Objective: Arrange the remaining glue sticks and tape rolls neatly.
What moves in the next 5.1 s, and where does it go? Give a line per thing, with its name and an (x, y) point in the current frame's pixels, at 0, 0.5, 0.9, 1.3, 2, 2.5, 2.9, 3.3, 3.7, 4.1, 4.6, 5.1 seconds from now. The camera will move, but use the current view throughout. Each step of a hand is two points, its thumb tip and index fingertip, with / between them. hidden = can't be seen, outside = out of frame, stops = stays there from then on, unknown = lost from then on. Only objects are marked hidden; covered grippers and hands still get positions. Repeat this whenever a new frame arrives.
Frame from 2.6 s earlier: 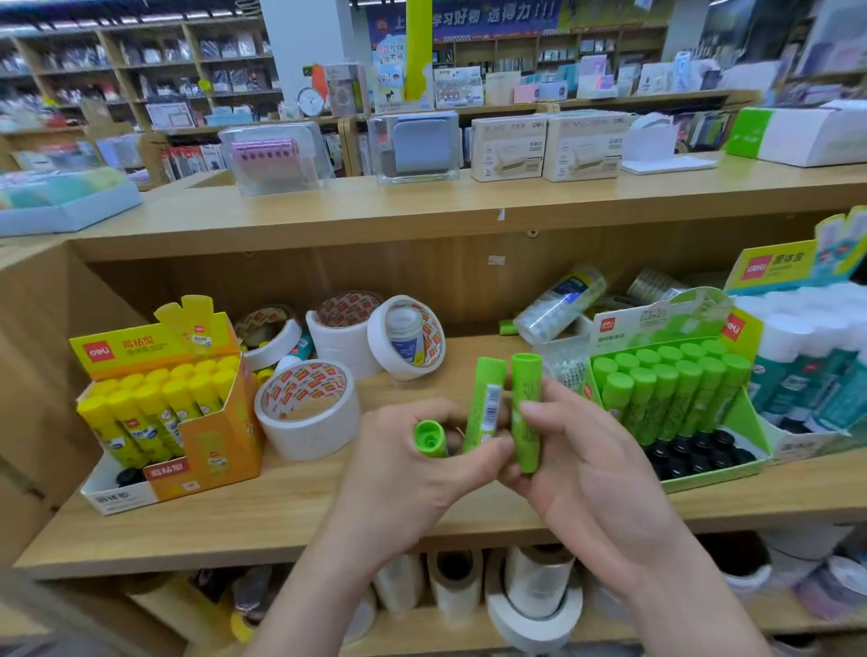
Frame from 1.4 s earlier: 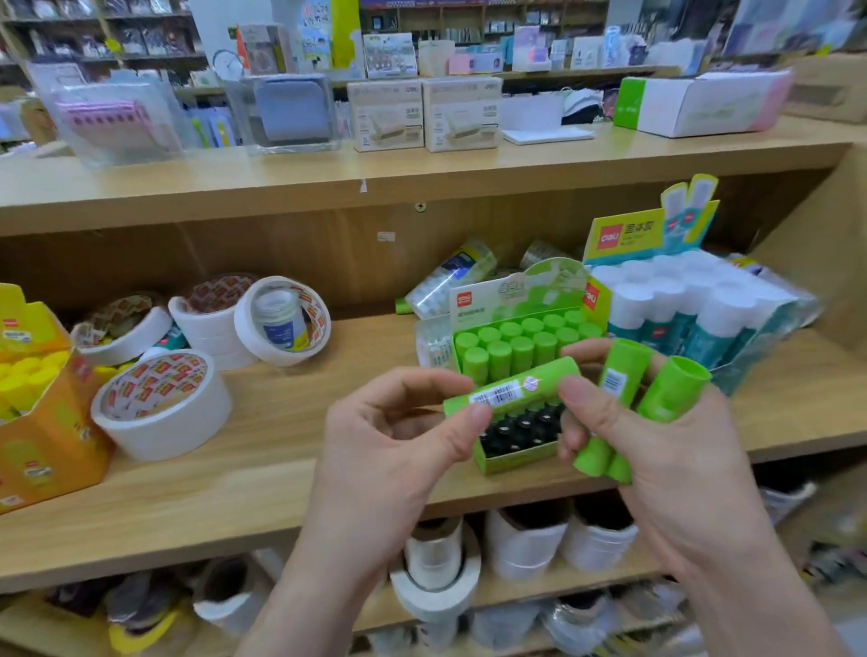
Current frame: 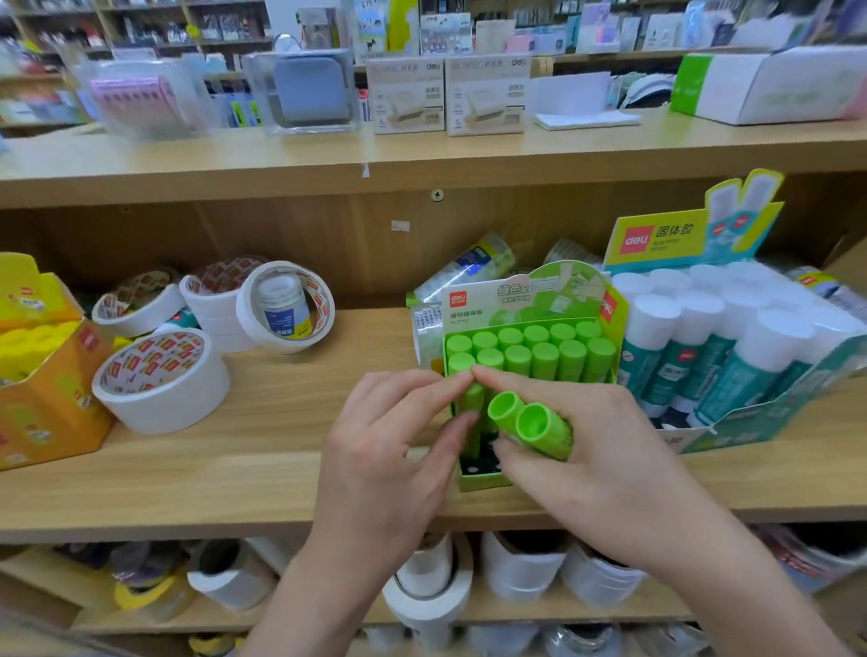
green glue stick: (508, 413) (529, 467) (589, 416) (532, 411) (498, 412) (520, 414) stops
green glue stick: (545, 429) (568, 485) (673, 429) (596, 410) (551, 409) (621, 418) (632, 422) (618, 432) (635, 399) (555, 407) (527, 411) (497, 404)
left hand: (465, 402)/(466, 366) (559, 472)/(551, 431) (539, 466)/(507, 443) (470, 432)/(484, 359) (477, 431)/(487, 369) (510, 431)/(507, 361) (501, 422)/(511, 357) (589, 446)/(587, 407) (545, 431)/(534, 373) (476, 434)/(489, 355) (491, 428)/(509, 357) (487, 432)/(490, 345)
right hand: (498, 446)/(458, 362) (474, 512)/(463, 473) (586, 414)/(558, 384) (517, 410)/(539, 372) (502, 404)/(495, 365) (588, 425)/(555, 357) (643, 386)/(574, 383) (595, 455)/(602, 379) (654, 408)/(690, 359) (552, 409)/(566, 358) (551, 414)/(525, 379) (521, 422)/(520, 343)

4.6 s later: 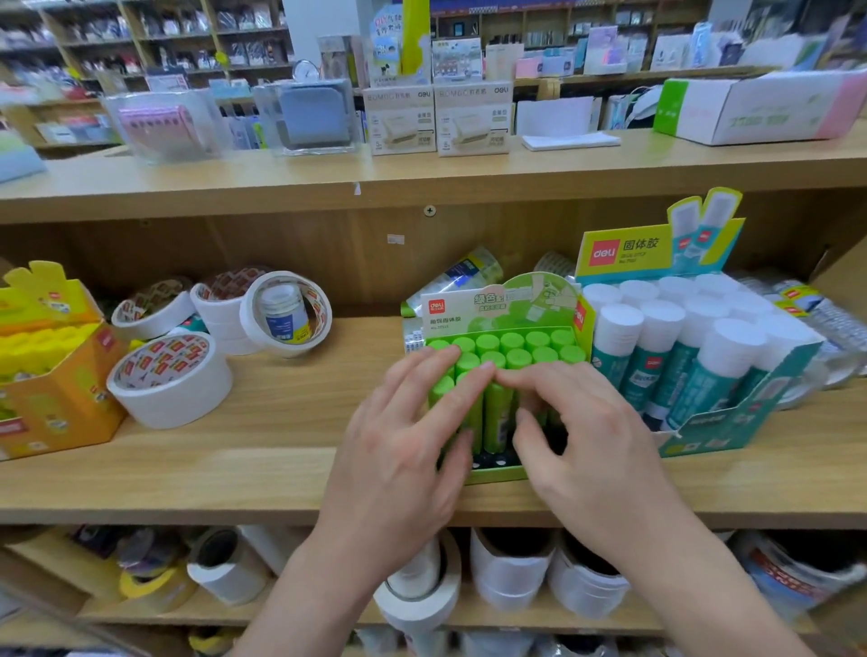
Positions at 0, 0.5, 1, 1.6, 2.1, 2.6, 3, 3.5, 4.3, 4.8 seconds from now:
green glue stick: (497, 410) (476, 405) stops
yellow glue stick display box: (51, 368) (51, 368) (51, 368) outside (97, 379) (211, 352) (248, 367) stops
wide white tape roll: (169, 378) (169, 378) (169, 378) (144, 377) (289, 376) (352, 371) stops
thin white tape roll: (153, 307) (153, 307) (153, 307) (153, 307) (153, 307) (153, 307) (158, 306) (72, 356) (68, 357) (60, 358)
yellow glue stick: hidden hidden hidden hidden hidden (3, 345) (60, 334) (106, 324) (120, 349) outside
yellow glue stick: hidden hidden hidden hidden hidden (102, 347) (102, 347) hidden hidden (10, 319)
teal and white glue stick: hidden hidden hidden hidden hidden (41, 322) (41, 322) (41, 322) (27, 310) outside
left hand: (464, 426)/(480, 360) (459, 429)/(464, 348) (447, 438)/(452, 345) (39, 432)/(11, 371) (89, 443)/(106, 414) (115, 433)/(156, 413) (127, 316)/(143, 305) (58, 396)/(57, 374) (27, 381)/(55, 366) outside/(1, 321)
right hand: (517, 413)/(494, 380) (488, 419)/(492, 347) (457, 412)/(473, 351) (132, 413)/(126, 346) (237, 428)/(248, 395) (121, 369)/(157, 334) (84, 391)/(91, 341) (108, 338)/(156, 311) (137, 364)/(147, 330) outside

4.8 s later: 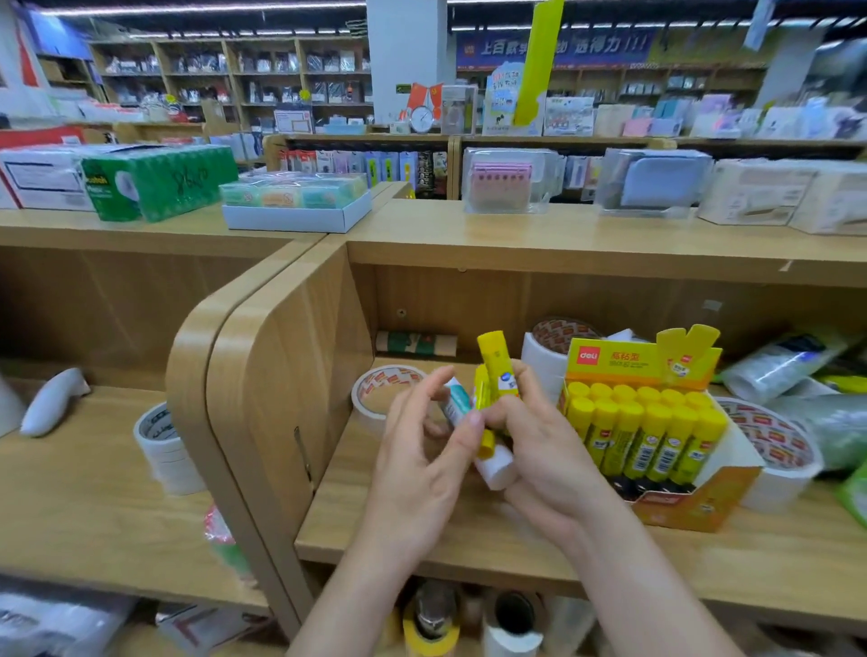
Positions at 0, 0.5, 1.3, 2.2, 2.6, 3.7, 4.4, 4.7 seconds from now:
yellow glue stick: (484, 410) (523, 432) outside outside outside outside outside outside
yellow glue stick: (500, 371) (564, 390) outside outside outside outside outside outside
teal and white glue stick: (475, 432) (485, 433) outside outside outside outside outside outside
left hand: (482, 415)/(462, 367) (504, 423)/(469, 363) outside outside outside outside outside outside
right hand: (467, 419)/(466, 379) (504, 432)/(503, 392) outside outside outside outside outside outside

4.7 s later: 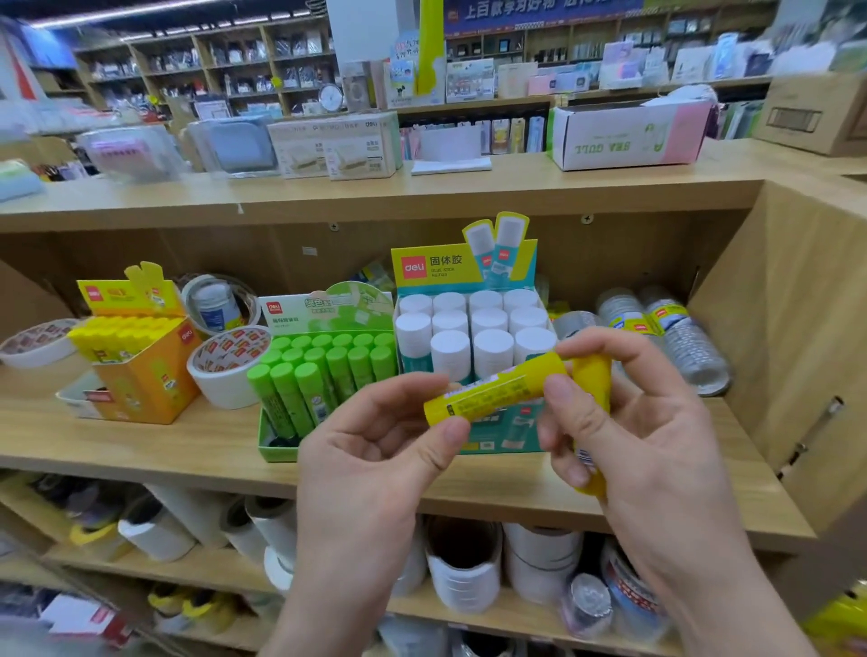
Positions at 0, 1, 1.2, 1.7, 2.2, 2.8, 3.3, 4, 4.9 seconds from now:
yellow glue stick: (496, 389) (281, 407) (150, 408) outside (70, 361) (78, 361) (79, 364) hidden (60, 341)
yellow glue stick: (591, 413) (317, 398) (190, 401) (104, 336) (93, 326) (79, 325) (61, 313) (44, 327) (78, 360)
left hand: (476, 437)/(457, 382) (264, 445)/(290, 412) (151, 423)/(129, 339) outside (73, 361)/(59, 324) (65, 354)/(77, 332) (74, 362)/(69, 325) (16, 356)/(23, 331) (58, 364)/(67, 325)
right hand: (549, 394)/(555, 362) (244, 412)/(253, 358) (162, 394)/(131, 330) (72, 333)/(71, 319) (76, 350)/(66, 314) (63, 334)/(64, 276) (36, 323)/(54, 293) (24, 323)/(47, 298) (79, 346)/(75, 343)

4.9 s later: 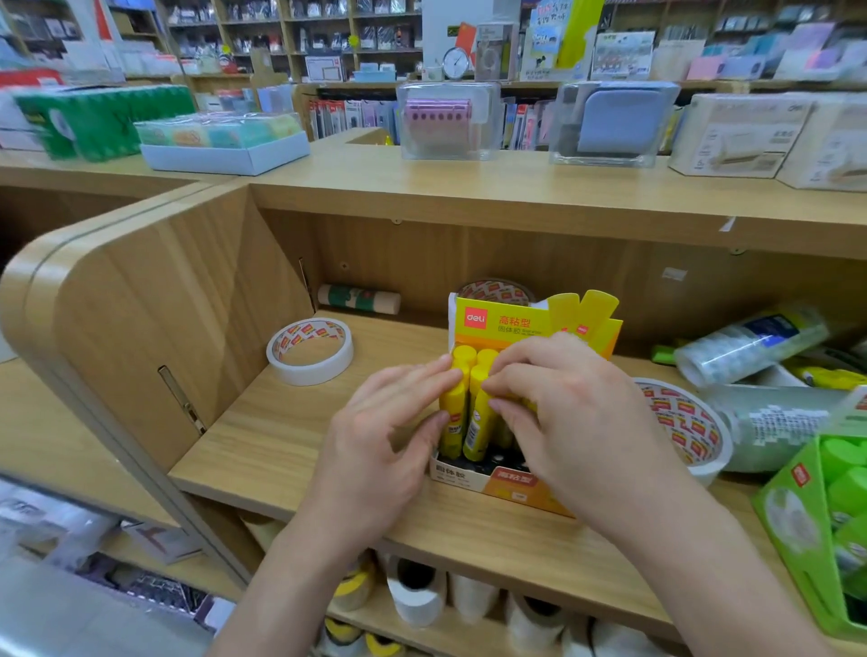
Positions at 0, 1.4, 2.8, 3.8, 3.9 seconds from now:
yellow glue stick display box: (522, 406) (463, 364) stops
yellow glue stick: (480, 417) (452, 377) stops
teal and white glue stick: (359, 299) (359, 299) (478, 347) outside outside
left hand: (445, 417)/(459, 364) (421, 381)/(433, 336) (406, 376)/(399, 341) (742, 468)/(761, 389) (743, 461)/(754, 383)
right hand: (491, 401)/(489, 397) (434, 422)/(442, 316) (534, 351)/(531, 286) outside outside

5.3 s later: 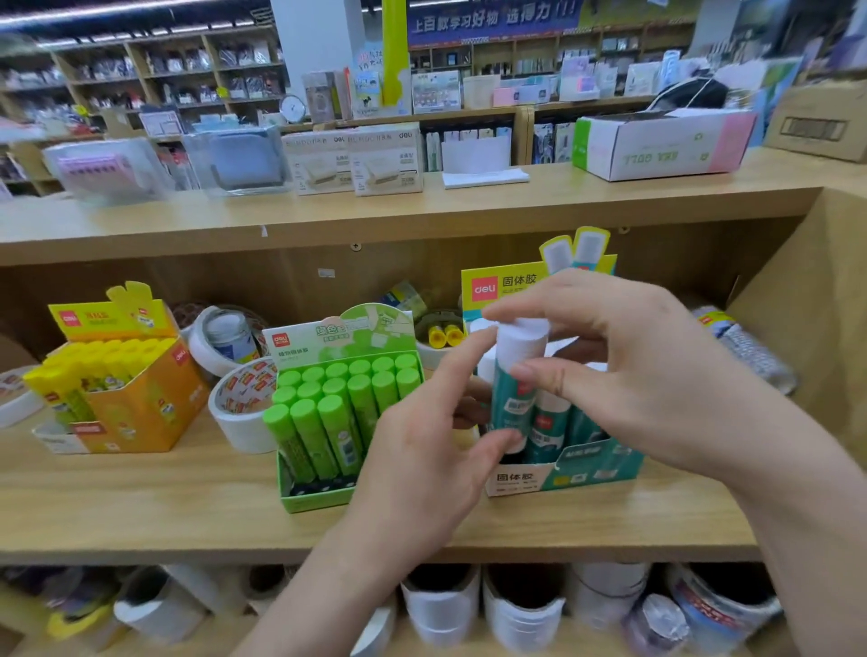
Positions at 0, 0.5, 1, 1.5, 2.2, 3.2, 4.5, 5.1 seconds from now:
teal and white glue stick: (516, 385) (503, 417) (504, 413) (511, 428) outside outside hidden hidden
teal glue stick display box: (555, 393) (555, 393) (565, 385) (578, 388) outside outside hidden hidden
green and yellow glue stick pair: hidden hidden hidden hidden (261, 480) hidden (564, 490) outside
left hand: (521, 435)/(509, 321) (511, 442)/(498, 352) (549, 497)/(478, 351) (547, 489)/(520, 405) outside outside (528, 441)/(547, 419) outside
right hand: (507, 366)/(478, 313) (521, 388)/(505, 376) (605, 459)/(660, 333) (600, 466)/(625, 380) outside/(42, 402) outside (648, 566)/(660, 521) outside

